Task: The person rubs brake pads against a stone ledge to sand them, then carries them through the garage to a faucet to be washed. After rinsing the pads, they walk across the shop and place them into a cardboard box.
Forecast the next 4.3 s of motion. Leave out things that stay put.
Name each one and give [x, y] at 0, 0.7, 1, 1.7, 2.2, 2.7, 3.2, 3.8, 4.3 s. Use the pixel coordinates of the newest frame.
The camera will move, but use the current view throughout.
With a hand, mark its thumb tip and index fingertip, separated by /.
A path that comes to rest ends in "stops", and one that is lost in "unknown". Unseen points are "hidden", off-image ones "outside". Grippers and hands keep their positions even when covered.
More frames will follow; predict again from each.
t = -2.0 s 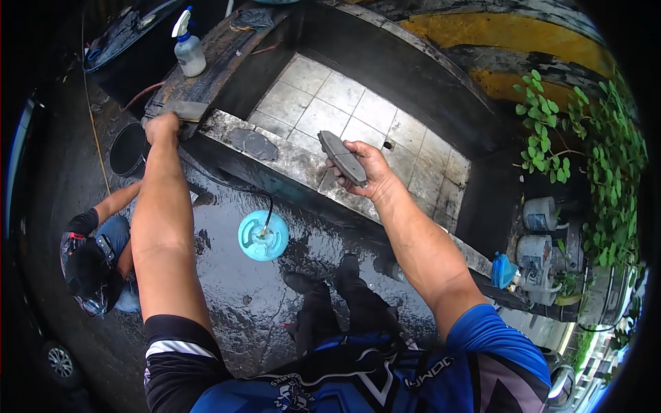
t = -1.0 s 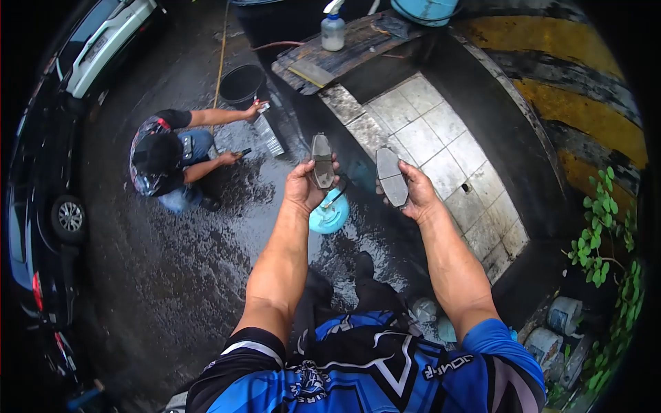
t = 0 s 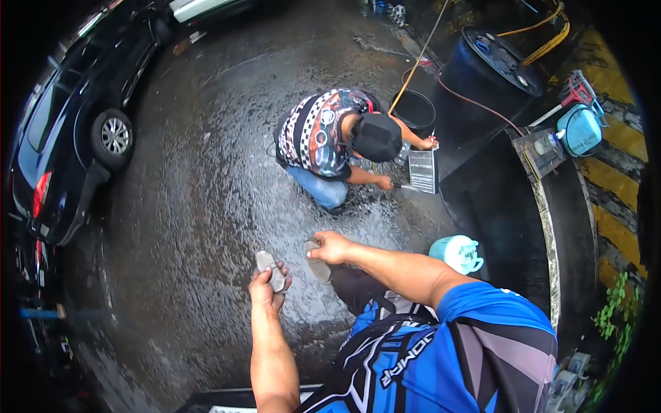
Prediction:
gray brake pad: [317, 261] [235, 104] [257, 71] [321, 14] [344, 5] outside outside outside outside
gray brake pad: [270, 271] [158, 161] [183, 93] [263, 5] outside outside outside outside outside
left hand: [269, 266]/[270, 257] [153, 160]/[161, 157] [179, 92]/[187, 93] [262, 6]/[266, 8] outside outside outside outside outside
right hand: [307, 252]/[310, 245] [240, 96]/[237, 102] [263, 66]/[257, 70] [327, 10]/[323, 13] [344, 4]/[343, 7] outside outside stops

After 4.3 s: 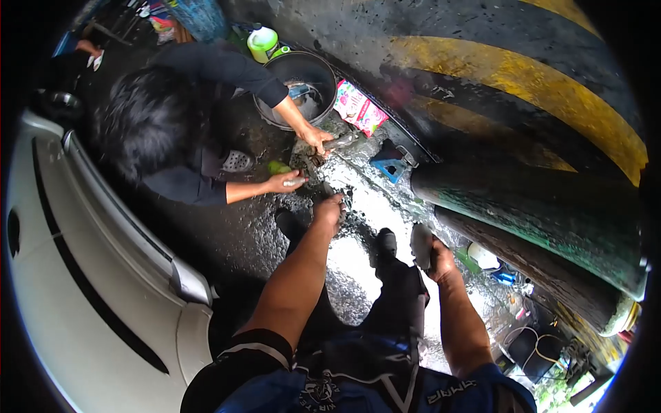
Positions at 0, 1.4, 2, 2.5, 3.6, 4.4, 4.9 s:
gray brake pad: [421, 246] [357, 166] [350, 125] [339, 128] [351, 131] [391, 165] [444, 171]
gray brake pad: [340, 210] hidden [309, 226] [308, 169] [344, 137] [390, 159] hidden
black bucket: [296, 91] [336, 149] [357, 208] stops
left hand: [341, 192]/[343, 194] [320, 175]/[316, 175] [324, 227]/[314, 224] [298, 159]/[310, 158] [340, 132]/[354, 130] [383, 156]/[402, 155] [393, 168]/[410, 168]
right hand: [430, 235]/[419, 232] [363, 154]/[355, 155] [356, 114]/[349, 115] [342, 116]/[338, 120] [343, 131]/[348, 131] [388, 165]/[392, 159] [430, 177]/[433, 159]

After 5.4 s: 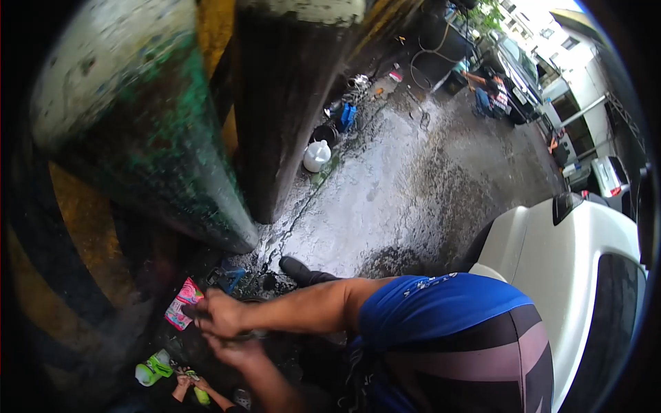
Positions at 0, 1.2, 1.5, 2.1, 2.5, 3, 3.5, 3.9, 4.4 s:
gray brake pad: [194, 311] [417, 77] [420, 64] [416, 61] [402, 59] [400, 59] [399, 60] [398, 60] [389, 56]
gray brake pad: hidden [413, 71] [426, 72] [410, 60] [398, 57] [398, 60] [397, 60] [396, 60] hidden
left hand: [207, 331]/[205, 309] [414, 70]/[418, 74] [420, 64]/[422, 66] [410, 57]/[409, 59] [400, 56]/[398, 56] [399, 57]/[397, 58] [397, 52]/[393, 53] [397, 57]/[393, 58] [392, 54]/[392, 55]
right hand: [202, 324]/[193, 306] [419, 74]/[420, 77] [420, 62]/[420, 66] [414, 56]/[414, 61] [399, 36]/[401, 42] [402, 41]/[399, 41] [401, 38]/[400, 40] [398, 51]/[397, 56] [391, 56]/[389, 56]

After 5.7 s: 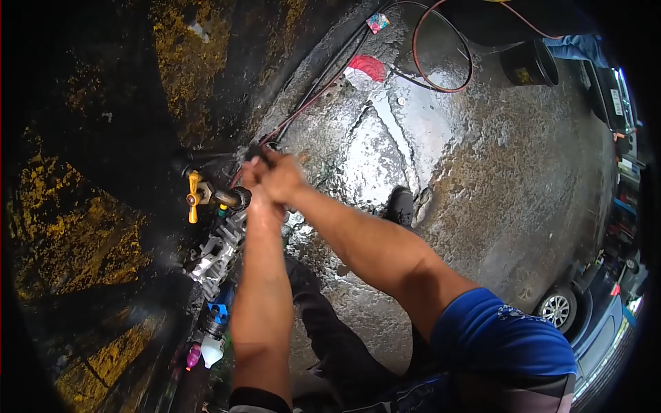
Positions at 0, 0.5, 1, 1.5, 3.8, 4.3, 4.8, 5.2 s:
gray brake pad: [262, 158] [309, 175] [247, 155] [261, 167] [605, 264] [579, 289] [578, 297] [615, 249]
gray brake pad: hidden [270, 174] [271, 208] hidden [607, 269] [605, 199] [611, 175] [622, 217]
left hand: [244, 160]/[265, 149] [277, 165]/[271, 153] [238, 173]/[260, 164] [244, 164]/[259, 155] [616, 261]/[608, 266] [605, 206]/[602, 199] [610, 181]/[608, 175] [624, 217]/[621, 217]
right hand: [254, 153]/[263, 143] [307, 162]/[302, 171] [245, 166]/[254, 148] [262, 171]/[271, 153] [607, 266]/[604, 261] [577, 296]/[574, 294] [579, 299]/[576, 301] [616, 251]/[615, 248]

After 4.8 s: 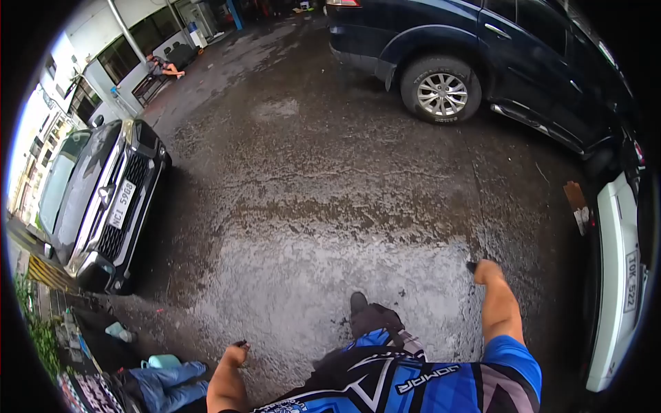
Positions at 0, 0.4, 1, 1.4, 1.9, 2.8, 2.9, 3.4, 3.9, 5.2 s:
gray brake pad: [472, 267] [303, 112] [276, 51] [270, 35] [284, 19] [329, 1] outside outside outside outside
gray brake pad: [240, 345] [239, 155] [269, 52] [267, 34] [283, 18] [327, 0] outside outside outside outside
left hand: [250, 346]/[244, 339] [232, 145]/[241, 149] [267, 49]/[274, 51] [266, 31]/[271, 33] [284, 17]/[286, 18] [329, 0]/[330, 1] outside outside outside outside
right hand: [477, 275]/[482, 267] [304, 108]/[301, 111] [277, 48]/[276, 50] [270, 31]/[269, 34] [315, 38]/[318, 41] [355, 8]/[356, 10] [361, 14]/[364, 16] outside/[392, 1] [407, 9]/[407, 11] [451, 10]/[452, 12]

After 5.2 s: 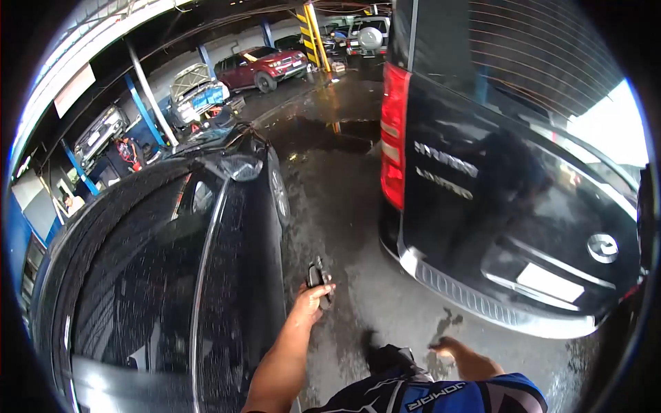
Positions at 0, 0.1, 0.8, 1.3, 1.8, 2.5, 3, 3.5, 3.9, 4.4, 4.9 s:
gray brake pad: [323, 281] [323, 220] [299, 96] [297, 108] [304, 92] [322, 70] [318, 67] [318, 66] [320, 63] stops
gray brake pad: [313, 281] [313, 223] [294, 96] [294, 107] [302, 92] [320, 70] [316, 67] [317, 66] [319, 63] stops
left hand: [329, 286]/[327, 274] [326, 223]/[325, 216] [301, 97]/[300, 96] [299, 106]/[299, 107] [305, 90]/[305, 92] [322, 69]/[322, 70] [318, 66]/[318, 68] [318, 65]/[319, 66] [320, 62]/[320, 64] [321, 60]/[322, 60] [317, 59]/[317, 59]
right hand: [426, 348]/[435, 344] [378, 280]/[385, 274] [366, 160]/[373, 162] [359, 110]/[366, 115] [364, 98]/[364, 98] [350, 73]/[353, 75] [349, 73]/[352, 74] [344, 67]/[347, 68] [345, 65]/[347, 66] [345, 63]/[345, 64] [337, 63]/[338, 64]

